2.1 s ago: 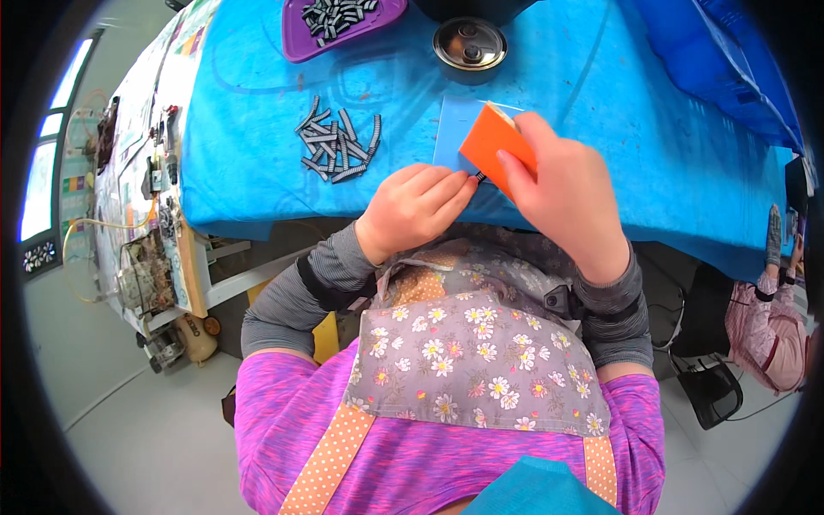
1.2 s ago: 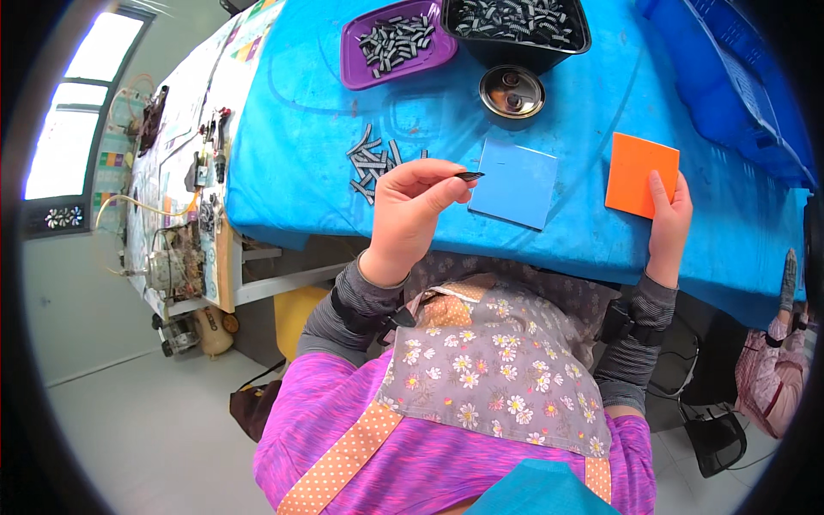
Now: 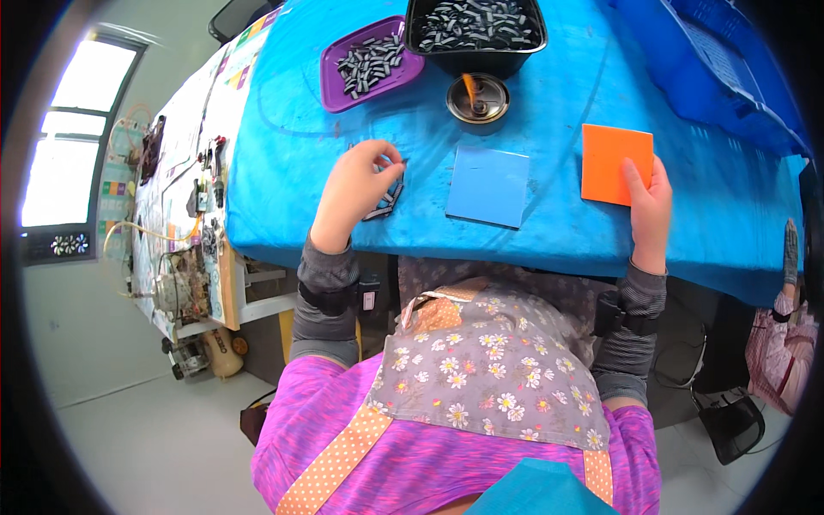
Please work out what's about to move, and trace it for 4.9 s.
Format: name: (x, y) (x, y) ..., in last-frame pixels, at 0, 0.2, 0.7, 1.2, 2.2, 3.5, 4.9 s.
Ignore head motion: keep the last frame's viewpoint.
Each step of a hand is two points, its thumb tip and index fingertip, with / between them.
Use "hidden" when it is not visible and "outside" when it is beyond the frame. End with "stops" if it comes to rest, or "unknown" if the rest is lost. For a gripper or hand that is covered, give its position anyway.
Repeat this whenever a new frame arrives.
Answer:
orange square tile: (617, 165) (619, 166) (617, 165) (618, 166) (616, 165) (617, 166) (593, 173)
small black and grey fabric strip: (422, 159) (425, 158) (463, 156) (451, 128) (458, 108) (467, 138) (463, 190)
left hand: (403, 171)/(394, 166) (419, 160)/(414, 156) (457, 169)/(458, 159) (442, 136)/(443, 127) (451, 116)/(440, 112) (456, 146)/(444, 142) (450, 197)/(446, 190)
right hand: (629, 159)/(626, 150) (630, 159)/(627, 151) (629, 159)/(626, 150) (630, 158)/(627, 151) (629, 159)/(627, 149) (628, 160)/(628, 149) (603, 156)/(606, 142)

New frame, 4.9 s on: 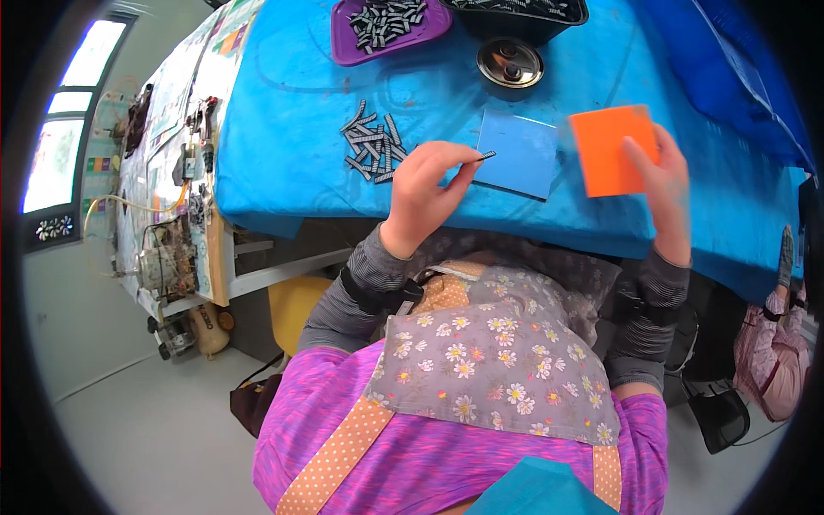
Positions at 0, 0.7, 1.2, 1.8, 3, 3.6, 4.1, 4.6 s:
orange square tile: (615, 151) (643, 157) (643, 157) hidden (643, 157) stops
small black and grey fabric strip: (359, 113) (359, 113) (361, 110) (380, 88) (484, 89) (487, 77) (494, 72) (500, 69)
left hand: (471, 163)/(470, 155) (354, 26)/(330, 20) (353, 118)/(342, 117) (369, 98)/(366, 96) (481, 106)/(477, 94) (474, 86)/(473, 73) (482, 77)/(469, 68) (487, 76)/(474, 69)
right hand: (628, 135)/(628, 122) (655, 151)/(655, 142) (654, 149)/(654, 140) unknown

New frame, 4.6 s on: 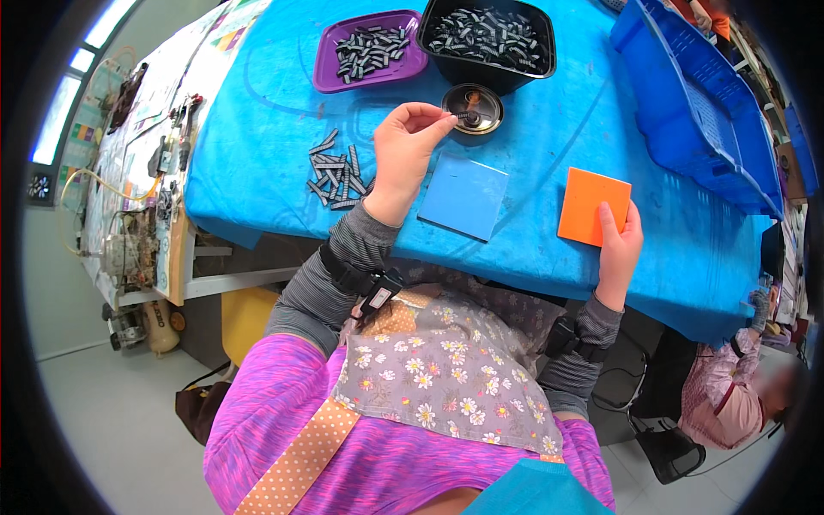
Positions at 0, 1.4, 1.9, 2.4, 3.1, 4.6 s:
orange square tile: (594, 207) (505, 216) (477, 208) (605, 203) stops
small black and grey fabric strip: (462, 116) (459, 225) (460, 223) (449, 216) hidden hidden
small black and grey fabric strip: (354, 160) (354, 160) (354, 160) (354, 160) (354, 160) (395, 135)
left hand: (451, 120)/(440, 111) (438, 246)/(449, 237) (442, 245)/(451, 237) (436, 224)/(439, 220) (339, 69)/(339, 41) (386, 150)/(398, 136)
right hand: (605, 203)/(610, 190) (513, 212)/(527, 182) (487, 223)/(493, 193) (617, 198)/(620, 187) stops

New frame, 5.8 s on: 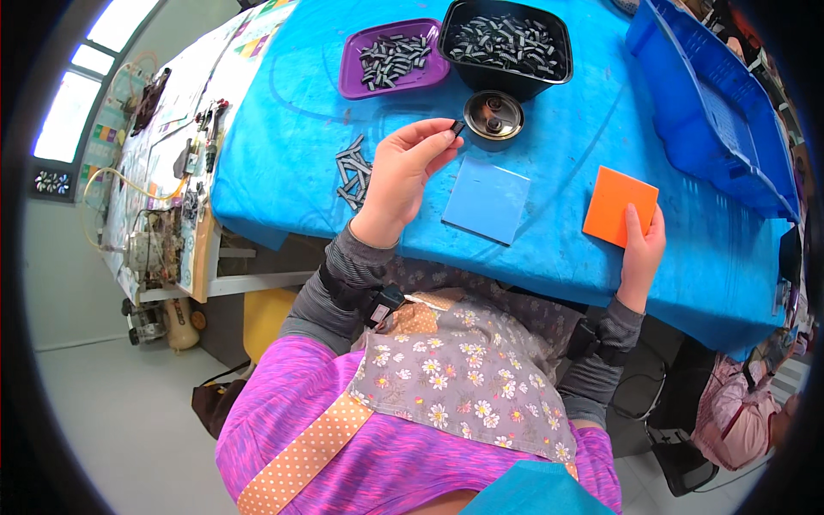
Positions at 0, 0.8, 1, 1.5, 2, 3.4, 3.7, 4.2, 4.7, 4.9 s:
orange square tile: hidden (619, 207) (619, 207) (621, 207) (621, 209) (513, 221) (612, 210) stops
small black and grey fabric strip: (458, 127) (474, 124) (474, 124) (479, 123) (477, 140) (476, 227) (464, 206) (409, 113) hidden hidden
left hand: (445, 135)/(450, 124) (461, 130)/(450, 122) (462, 129)/(451, 123) (469, 127)/(458, 124) (468, 147)/(455, 141) (458, 239)/(461, 234) (451, 218)/(453, 209) (398, 132)/(388, 113) (350, 126)/(345, 117) (353, 152)/(347, 146)

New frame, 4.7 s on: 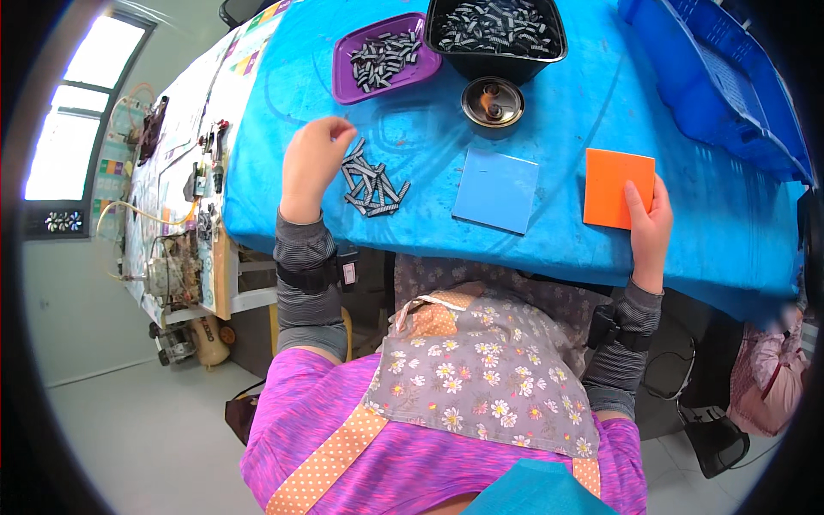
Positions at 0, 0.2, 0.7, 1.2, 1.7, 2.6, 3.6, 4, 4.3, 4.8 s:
small black and grey fabric strip: (358, 147) (361, 147) (365, 148) (385, 116) (442, 132) (461, 136) (483, 114) (482, 112) (481, 112) (500, 209)
left hand: (352, 131)/(345, 122) (358, 155)/(352, 150) (357, 155)/(352, 151) (378, 123)/(376, 118) (435, 144)/(431, 133) (448, 141)/(448, 131) (468, 115)/(459, 114) (466, 115)/(453, 117) (468, 115)/(453, 118) (482, 209)/(472, 214)

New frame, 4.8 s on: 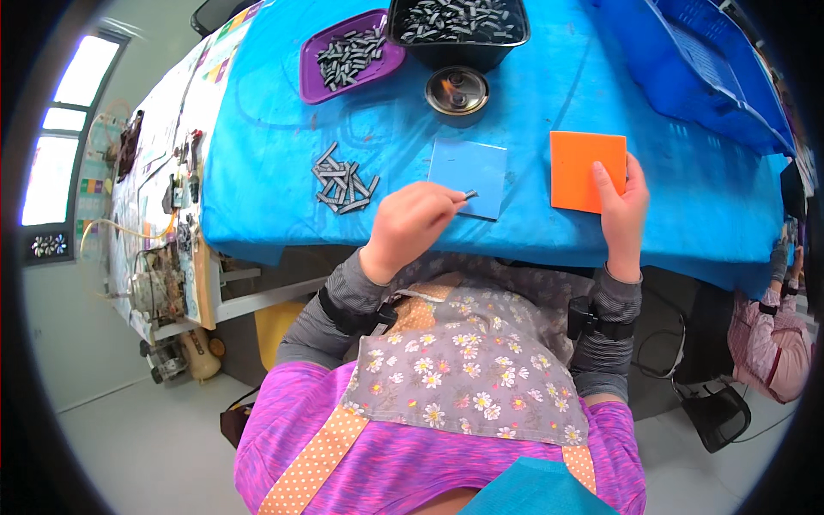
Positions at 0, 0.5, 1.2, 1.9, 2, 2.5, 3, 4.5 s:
orange square tile: (588, 171) (500, 197) (581, 171) (599, 161) (600, 162) (599, 163) (587, 162) (592, 163)
small black and grey fabric strip: (469, 196) (474, 211) (464, 198) (343, 109) (339, 101) hidden hidden hidden
small black and grey fabric strip: (327, 153) (327, 153) (327, 153) (327, 153) (327, 153) (327, 153) (326, 160) (421, 132)
left hand: (452, 198)/(441, 203) (455, 232)/(457, 227) (450, 214)/(453, 212) (343, 127)/(325, 119) (335, 118)/(319, 110) (319, 140)/(307, 134) (325, 162)/(317, 154) (404, 143)/(400, 130)
right hand: (597, 163)/(601, 146) (508, 197)/(513, 162) (583, 163)/(593, 135) (612, 155)/(621, 137) (612, 157)/(620, 138) (610, 156)/(622, 139) (600, 160)/(615, 140) (602, 158)/(614, 140)

